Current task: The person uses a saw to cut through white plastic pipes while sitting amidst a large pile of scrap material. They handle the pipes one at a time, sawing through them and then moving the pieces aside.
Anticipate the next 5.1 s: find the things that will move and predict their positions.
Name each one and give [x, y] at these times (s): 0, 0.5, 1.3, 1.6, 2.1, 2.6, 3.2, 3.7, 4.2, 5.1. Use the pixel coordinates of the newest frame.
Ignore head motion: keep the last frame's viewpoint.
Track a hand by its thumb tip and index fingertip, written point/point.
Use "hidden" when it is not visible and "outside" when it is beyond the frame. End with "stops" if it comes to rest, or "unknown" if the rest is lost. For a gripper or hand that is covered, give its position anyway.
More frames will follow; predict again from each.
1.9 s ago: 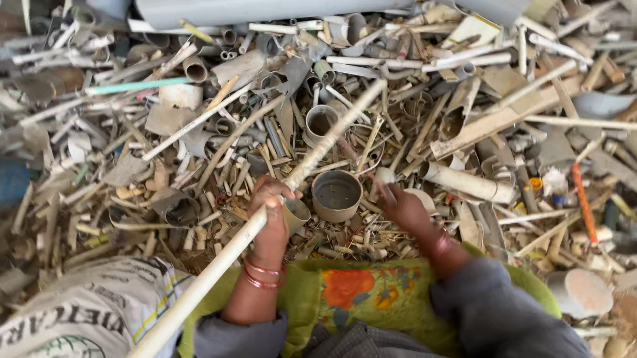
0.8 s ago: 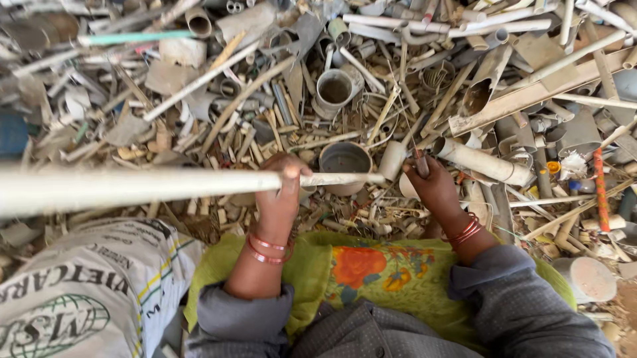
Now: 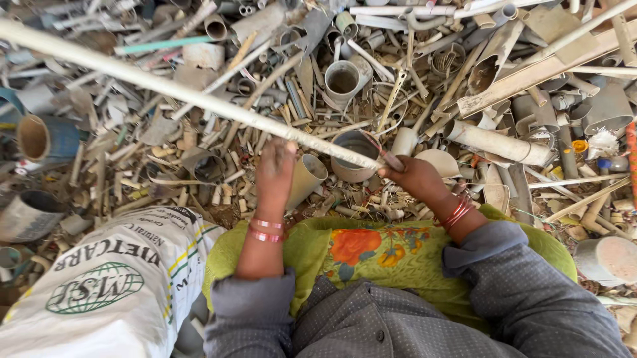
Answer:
long white plastic pipe: [164, 87] [273, 57] [340, 103] [345, 112] [394, 129] [391, 132] [388, 136] [323, 92] [211, 140] [206, 157]
red hand saw blade with handle: [378, 149] [407, 135] [401, 112] [397, 117] [421, 130] [419, 132] [417, 134] [406, 104] [375, 133] [390, 116]
left hand: [296, 149]/[290, 141] [353, 304]/[342, 249] outside outside outside outside outside [232, 125]/[206, 102] [229, 136]/[270, 141] [202, 149]/[240, 157]
right hand: [379, 174]/[392, 167] [401, 160]/[414, 158] [404, 156]/[417, 152] [399, 155]/[413, 151] [403, 141]/[417, 140] [410, 136]/[418, 135] [406, 153]/[416, 154] [410, 154]/[420, 149] [403, 175]/[407, 166] [389, 176]/[390, 181]

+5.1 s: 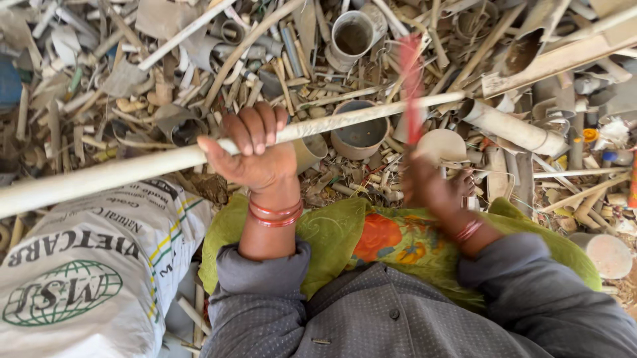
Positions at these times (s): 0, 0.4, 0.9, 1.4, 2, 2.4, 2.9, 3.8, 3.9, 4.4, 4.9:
long white plastic pipe: [204, 153] [210, 152] [217, 157] [223, 145] [228, 144] [227, 144] [229, 143] [206, 148] [214, 144] [197, 140] [217, 139]
red hand saw blade with handle: [412, 99] [430, 96] [428, 92] [375, 96] [341, 163] [336, 165] [342, 162] [334, 157] [336, 147] [370, 133] [375, 124]
left hand: [200, 143]/[247, 154] [173, 153]/[231, 158] [175, 159]/[232, 161] [167, 155]/[229, 154] [177, 146]/[235, 151] [180, 148]/[237, 151] [185, 148]/[239, 151] [194, 139]/[246, 147] [196, 135]/[245, 145] [219, 124]/[252, 130] [224, 120]/[259, 119]
right hand: [404, 169]/[401, 172] [415, 142]/[405, 158] [419, 142]/[410, 153] [391, 159]/[399, 144] [368, 190]/[374, 169] [363, 196]/[372, 169] [367, 189]/[374, 172] [375, 185]/[379, 165] [380, 178]/[382, 163] [380, 172]/[390, 156] [386, 169]/[395, 149]

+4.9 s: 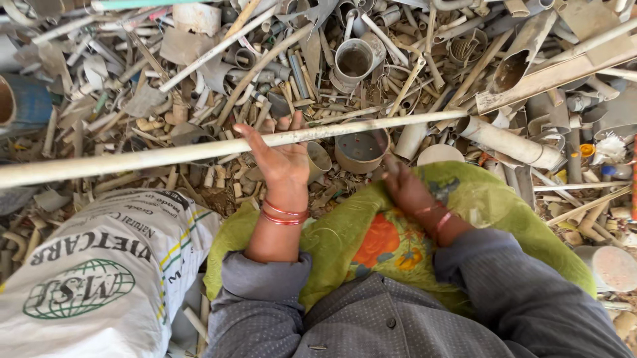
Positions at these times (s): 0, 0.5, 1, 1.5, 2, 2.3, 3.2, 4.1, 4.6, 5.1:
long white plastic pipe: [229, 147] [251, 152] [259, 155] [270, 150] [279, 143] [271, 154] [272, 153] [182, 101] [517, 2] [503, 48]
red hand saw blade with handle: [378, 134] [390, 122] [427, 87] [431, 107] [374, 106] [444, 106] [428, 75] [246, 126] [342, 205] [382, 204]
left hand: [235, 130]/[268, 130] [232, 136]/[269, 135] [246, 134]/[285, 135] [251, 134]/[288, 133] [254, 132]/[296, 113] [257, 136]/[302, 106] [273, 129]/[317, 105] [219, 108]/[261, 99] [357, 231]/[365, 215] [372, 257]/[366, 220]
right hand: [390, 177]/[398, 159] [391, 164]/[404, 150] [415, 146]/[425, 136] [419, 146]/[418, 145] [402, 162]/[406, 150] [427, 137]/[429, 138] [419, 146]/[423, 140] [446, 152]/[446, 147] [559, 113]/[566, 121] [497, 137]/[490, 127]

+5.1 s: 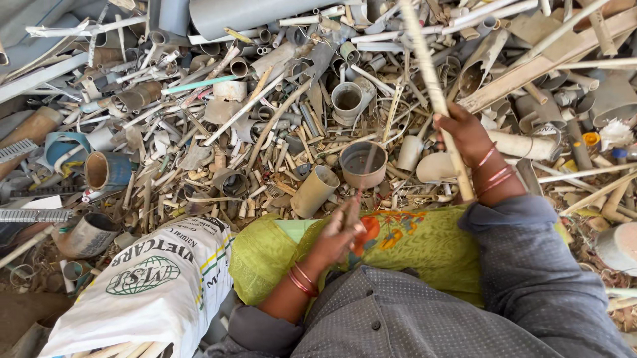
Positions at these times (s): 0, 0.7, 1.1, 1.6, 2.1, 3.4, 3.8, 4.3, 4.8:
long white plastic pipe: [423, 55] [512, 100] [546, 103] [534, 137] [501, 94] [531, 92] [551, 94] [517, 87] [558, 89]
red hand saw blade with handle: [362, 184] [342, 151] [393, 134] [390, 119] [373, 131] hidden [387, 99] [376, 96] [394, 101]
left hand: [358, 227]/[353, 201] [336, 219]/[327, 194] [366, 200]/[363, 177] [379, 159]/[384, 139] [367, 160]/[373, 146] [408, 159]/[419, 157] [394, 154]/[402, 166] [386, 153]/[394, 151] [401, 156]/[412, 163]
right hand: [438, 117]/[435, 113] [530, 85]/[518, 89] [631, 72]/[584, 82] [612, 101]/[576, 108] [577, 82]/[543, 83] outside/[602, 83] outside/[636, 74] [624, 60]/[585, 73] outside/[627, 76]

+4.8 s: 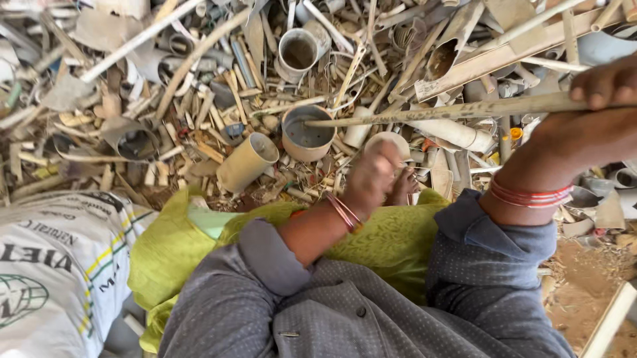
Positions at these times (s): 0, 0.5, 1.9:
long white plastic pipe: [547, 102] [560, 97] [546, 108]
red hand saw blade with handle: [371, 82] [395, 94] [345, 60]
left hand: [378, 159]/[386, 166] [386, 160]/[390, 169] [358, 157]/[375, 170]
right hand: outside/[620, 105] outside outside/[620, 88]

